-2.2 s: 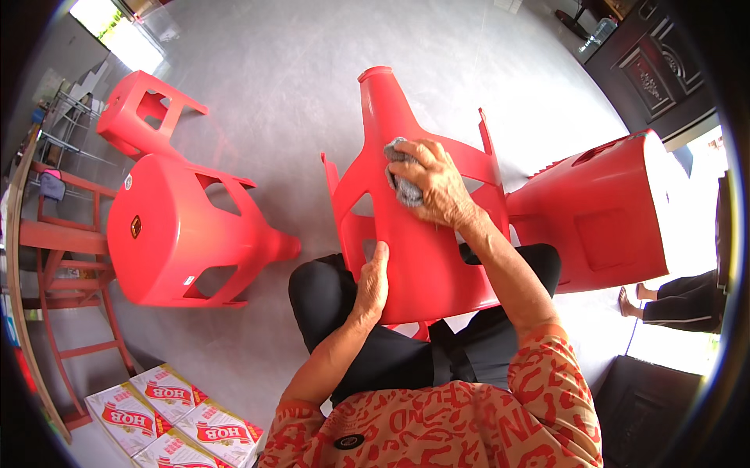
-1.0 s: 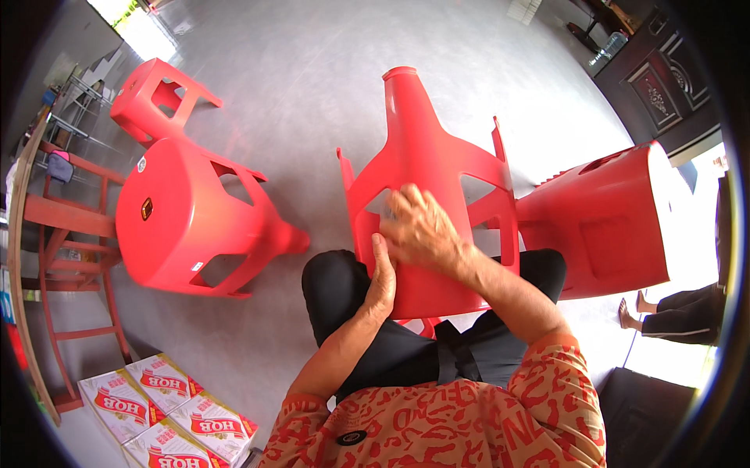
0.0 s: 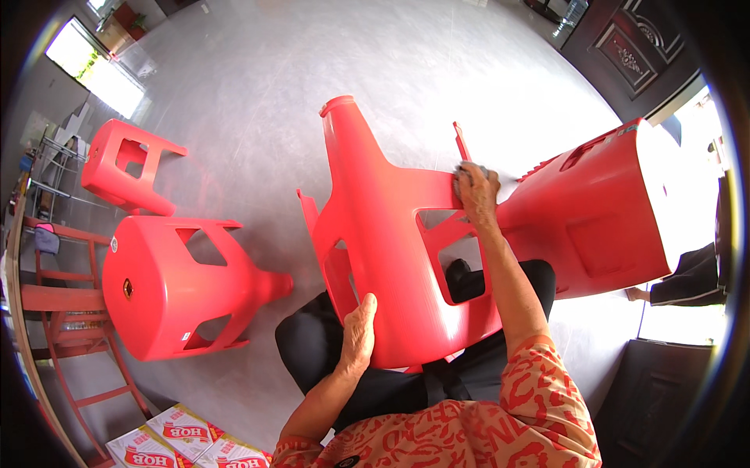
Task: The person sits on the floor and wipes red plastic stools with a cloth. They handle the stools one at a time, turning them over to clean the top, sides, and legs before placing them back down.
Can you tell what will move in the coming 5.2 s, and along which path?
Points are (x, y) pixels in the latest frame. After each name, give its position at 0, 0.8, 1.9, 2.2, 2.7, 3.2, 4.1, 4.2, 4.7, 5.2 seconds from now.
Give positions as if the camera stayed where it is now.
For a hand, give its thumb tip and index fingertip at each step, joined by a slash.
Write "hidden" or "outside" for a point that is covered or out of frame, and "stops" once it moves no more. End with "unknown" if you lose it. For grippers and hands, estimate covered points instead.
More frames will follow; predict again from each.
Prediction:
grey cloth: (466, 179) (364, 155) (415, 290) (432, 289) (469, 213) (406, 214) (377, 266) (370, 294) (498, 168) (342, 264)
red plastic stool: (393, 240) (390, 238) (393, 245) (394, 249) (416, 252) (439, 264) (436, 246) (432, 242) (426, 244) (430, 235)
left hand: (369, 294)/(374, 319) (386, 300)/(394, 321) (358, 283)/(381, 286) (355, 283)/(369, 279) (361, 294)/(364, 311) (349, 277)/(374, 277) (345, 261)/(365, 253) (338, 268)/(359, 256) (341, 266)/(349, 246) (351, 269)/(347, 248)
right hand: (460, 175)/(462, 164) (362, 173)/(349, 152) (410, 315)/(405, 290) (429, 307)/(431, 271) (463, 216)/(456, 192) (407, 232)/(394, 203) (389, 308)/(375, 295) (384, 330)/(366, 321) (483, 199)/(491, 172) (362, 304)/(339, 299)

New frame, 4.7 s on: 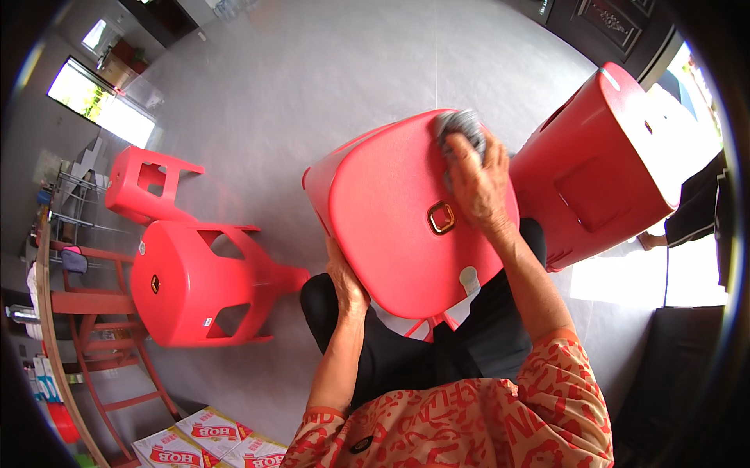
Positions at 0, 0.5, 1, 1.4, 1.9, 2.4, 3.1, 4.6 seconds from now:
grey cloth: (461, 132) (327, 228) (495, 139) (496, 165) (496, 158) (487, 162) (421, 162) (366, 218)
red plastic stool: (410, 213) (417, 207) (410, 209) (407, 201) (414, 196) (405, 201) (401, 198) (401, 192)
left hand: (334, 237)/(343, 223) (347, 244)/(345, 227) (334, 238)/(353, 231) (316, 232)/(332, 215) (328, 219)/(353, 212) (245, 232)/(238, 224) (359, 220)/(327, 212) (338, 225)/(331, 210)
right hand: (454, 163)/(452, 136) (348, 264)/(325, 257) (483, 159)/(491, 137) (493, 163)/(489, 150) (488, 157)/(488, 143) (478, 158)/(484, 144) (412, 187)/(406, 165) (377, 238)/(353, 218)

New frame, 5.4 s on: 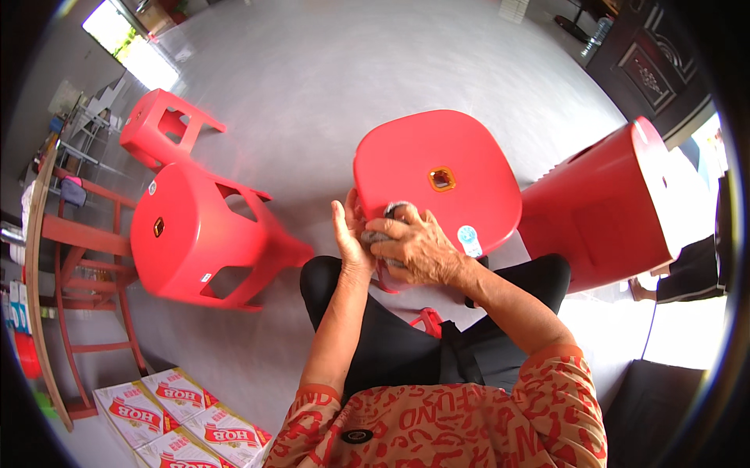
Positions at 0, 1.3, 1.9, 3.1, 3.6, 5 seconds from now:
grey cloth: (384, 228) (495, 203) (495, 217) (508, 189) (513, 199) (433, 139)
red plastic stool: (436, 190) (412, 193) (404, 195) (422, 191) (427, 189) (474, 116)
left hand: (328, 203)/(360, 184) (371, 198)/(350, 187) (356, 202)/(341, 191) (380, 200)/(353, 188) (371, 223)/(359, 217) (151, 294)/(159, 300)
right hand: (395, 262)/(380, 250) (477, 211)/(498, 188) (498, 215)/(510, 200) (513, 174)/(507, 164) (502, 171)/(486, 166) (428, 113)/(421, 112)

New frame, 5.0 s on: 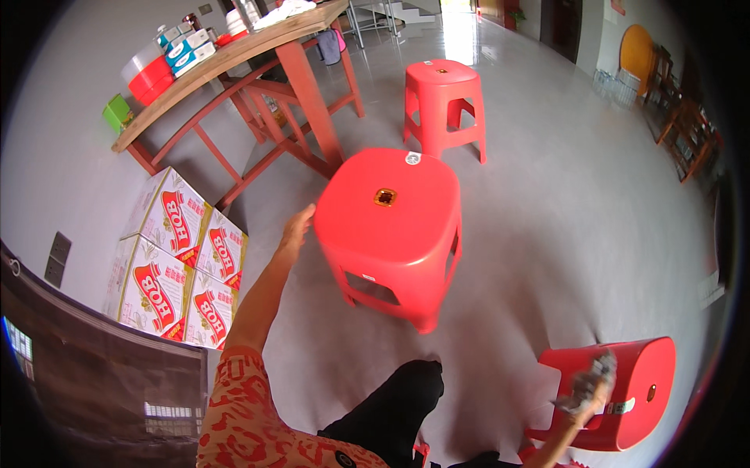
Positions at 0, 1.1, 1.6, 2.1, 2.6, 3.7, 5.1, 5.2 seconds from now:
grey cloth: (588, 386) (366, 280) (354, 291) (369, 265) (602, 374) (553, 434) (527, 424) (531, 420)
red plastic stool: (389, 228) (312, 260) (300, 277) (275, 229) (458, 136) (513, 363) (507, 378) (505, 374)
red plastic stool: hidden (365, 322) (346, 348) (336, 348) stops
left hand: (313, 207)/(309, 211) (244, 245)/(260, 243) (227, 271)/(243, 267) (153, 200)/(181, 189) outside (457, 350)/(471, 341) (471, 366)/(459, 322) (475, 378)/(471, 333)
right hand: (608, 370)/(606, 360) (360, 252)/(363, 258) (339, 265)/(349, 264) (352, 215)/(356, 211) (672, 322)/(656, 282) (566, 424)/(568, 413) (508, 434)/(540, 419) (514, 427)/(545, 414)

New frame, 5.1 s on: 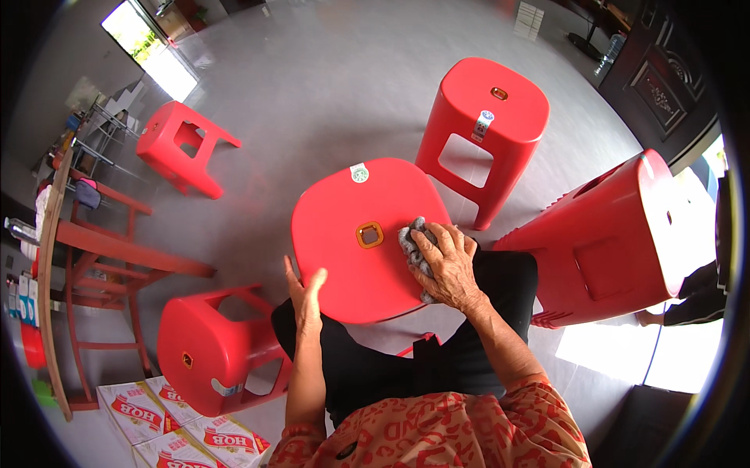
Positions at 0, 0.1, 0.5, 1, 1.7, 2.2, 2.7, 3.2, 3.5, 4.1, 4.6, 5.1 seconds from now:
grey cloth: (416, 248) (415, 243) (405, 175) (394, 248) (354, 231) (315, 202) (351, 293) (361, 232) (330, 295) (306, 225) (380, 262) (411, 178)
left hand: (322, 268)/(292, 255) (335, 271)/(304, 251) (338, 269)/(304, 249) (338, 269)/(302, 246) (331, 267)/(305, 250) (329, 267)/(308, 251) (310, 262)/(302, 245) (313, 262)/(302, 246) (286, 272)/(306, 247) (279, 279)/(312, 254) (304, 265)/(279, 254) (394, 274)/(372, 236)
right hand: (416, 270)/(416, 234) (414, 261)/(415, 227) (399, 184)/(404, 156) (396, 264)/(394, 229) (356, 246)/(345, 220) (308, 212)/(305, 188) (359, 311)/(342, 282) (359, 245)/(357, 217) (349, 313)/(321, 292) (302, 239)/(294, 216) (381, 279)/(379, 247) (403, 183)/(403, 163)

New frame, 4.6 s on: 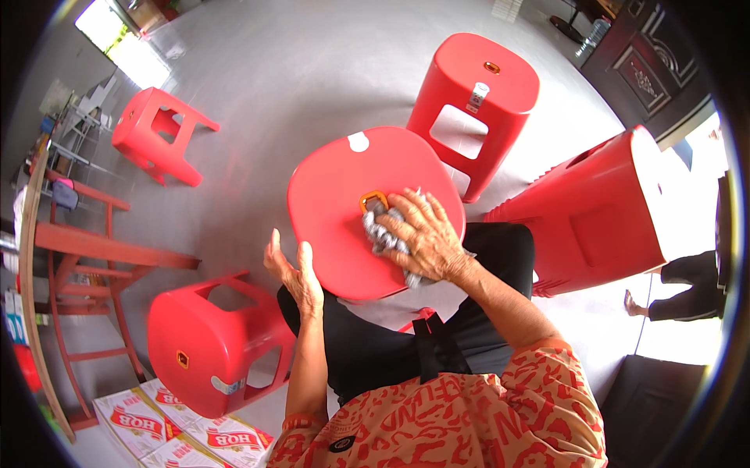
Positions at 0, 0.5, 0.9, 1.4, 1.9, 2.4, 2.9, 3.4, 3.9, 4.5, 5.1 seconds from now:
grey cloth: (386, 234) (409, 149) (441, 223) (431, 247) (437, 210) (440, 204) (421, 175) (424, 206) (398, 163) (376, 219) (413, 173)
red plastic stool: (375, 214) (382, 214) (381, 216) (390, 214) (383, 211) (381, 211) (381, 209) (374, 209) (377, 207) (382, 209) (381, 213)
left hand: (303, 243)/(274, 234) (399, 247)/(376, 208) (385, 249)/(367, 207) (386, 247)/(367, 204) (387, 251)/(368, 209) (388, 249)/(368, 208) (393, 251)/(373, 208) (395, 247)/(373, 206) (410, 251)/(373, 206) (393, 237)/(346, 203) (381, 233)/(350, 208)
right hand: (387, 252)/(384, 218) (402, 154)/(401, 134) (442, 230)/(449, 201) (440, 237)/(433, 237) (449, 199)/(438, 189) (448, 194)/(438, 184) (417, 178)/(422, 146) (427, 222)/(422, 191) (399, 167)/(397, 140) (384, 242)/(369, 213) (413, 177)/(413, 149)

